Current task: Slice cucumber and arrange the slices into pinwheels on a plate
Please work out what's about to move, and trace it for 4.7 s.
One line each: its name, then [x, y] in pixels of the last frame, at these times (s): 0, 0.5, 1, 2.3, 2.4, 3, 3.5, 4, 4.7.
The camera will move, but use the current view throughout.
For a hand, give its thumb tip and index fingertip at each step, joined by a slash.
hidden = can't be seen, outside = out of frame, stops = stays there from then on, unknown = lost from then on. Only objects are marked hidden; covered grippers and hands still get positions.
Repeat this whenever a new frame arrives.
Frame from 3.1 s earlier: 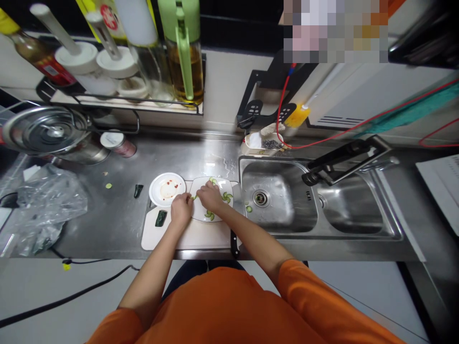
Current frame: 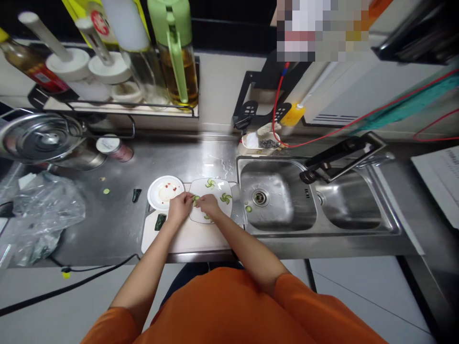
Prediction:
left hand: [191, 198]/[193, 196] [191, 197]/[193, 197] [191, 197]/[193, 197] [191, 197]/[193, 197] [191, 197]/[193, 198] [191, 197]/[194, 198] [168, 192]/[169, 190] [167, 187]/[165, 188] [177, 192]/[178, 193]

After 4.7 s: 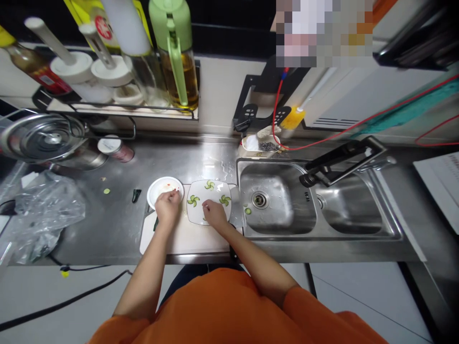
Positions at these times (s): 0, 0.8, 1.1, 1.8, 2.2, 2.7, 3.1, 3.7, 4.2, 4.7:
left hand: [176, 193]/[177, 194] [193, 204]/[193, 204] [193, 204]/[193, 204] [193, 204]/[193, 204] [192, 204]/[192, 205] [178, 199]/[178, 199] [173, 192]/[172, 191] stops
right hand: [206, 207]/[202, 206] [202, 204]/[197, 204] [201, 205]/[194, 203] [201, 205]/[193, 202] [201, 205]/[194, 202] [204, 205]/[197, 201] [207, 206]/[200, 203] stops

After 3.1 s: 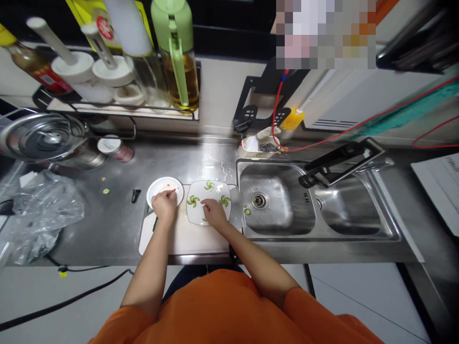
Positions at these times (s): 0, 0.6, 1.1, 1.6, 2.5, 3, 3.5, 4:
left hand: [173, 193]/[172, 192] [172, 193]/[172, 192] [172, 194]/[172, 193] [172, 194]/[172, 193] [205, 186]/[205, 187] [208, 186]/[209, 188] stops
right hand: [206, 206]/[200, 203] [206, 206]/[200, 204] [207, 206]/[201, 204] [207, 206]/[202, 203] [218, 195]/[214, 191] [216, 192]/[212, 187] stops

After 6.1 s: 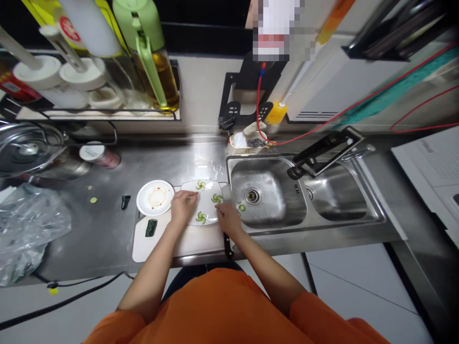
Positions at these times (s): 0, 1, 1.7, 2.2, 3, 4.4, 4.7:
left hand: [194, 195]/[195, 195] [215, 200]/[217, 199] [215, 199]/[216, 199] [216, 198]/[216, 197] [216, 199]/[217, 197] [159, 190]/[157, 191] [159, 190]/[157, 190]
right hand: [219, 209]/[214, 207] [220, 200]/[219, 201] [220, 200]/[219, 201] [220, 200]/[219, 202] [221, 201]/[220, 202] [215, 206]/[214, 208] [215, 209]/[213, 211]

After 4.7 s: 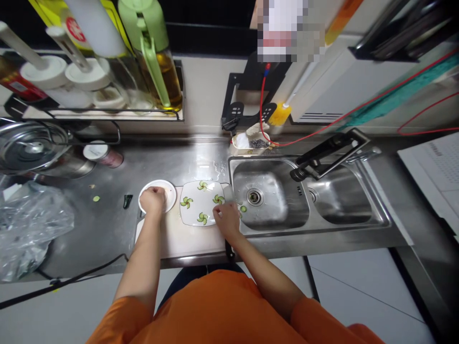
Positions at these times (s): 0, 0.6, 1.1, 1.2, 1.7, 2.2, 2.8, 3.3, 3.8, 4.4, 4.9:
left hand: [161, 190]/[159, 190] [198, 213]/[198, 214] [202, 220]/[203, 220] [202, 220]/[203, 221] [201, 221]/[202, 221] [201, 220]/[202, 220] [201, 221]/[202, 220] [201, 220]/[202, 219] [201, 220]/[202, 219] [187, 221]/[189, 220] [182, 219]/[179, 215]
right hand: [216, 210]/[214, 212] [213, 213]/[211, 214] [206, 218]/[206, 220] [206, 218]/[206, 220] [205, 218]/[205, 220] [205, 217]/[206, 220] [206, 217]/[206, 220] [207, 217]/[207, 219] [209, 217]/[209, 219] [216, 216]/[215, 220] [229, 213]/[227, 211]

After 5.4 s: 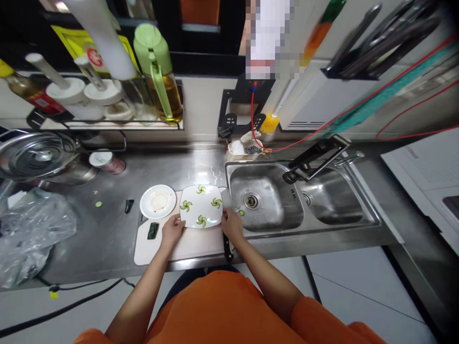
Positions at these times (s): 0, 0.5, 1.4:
right hand: [225, 216]/[223, 211] [225, 217]/[223, 211] [217, 212]/[219, 206]

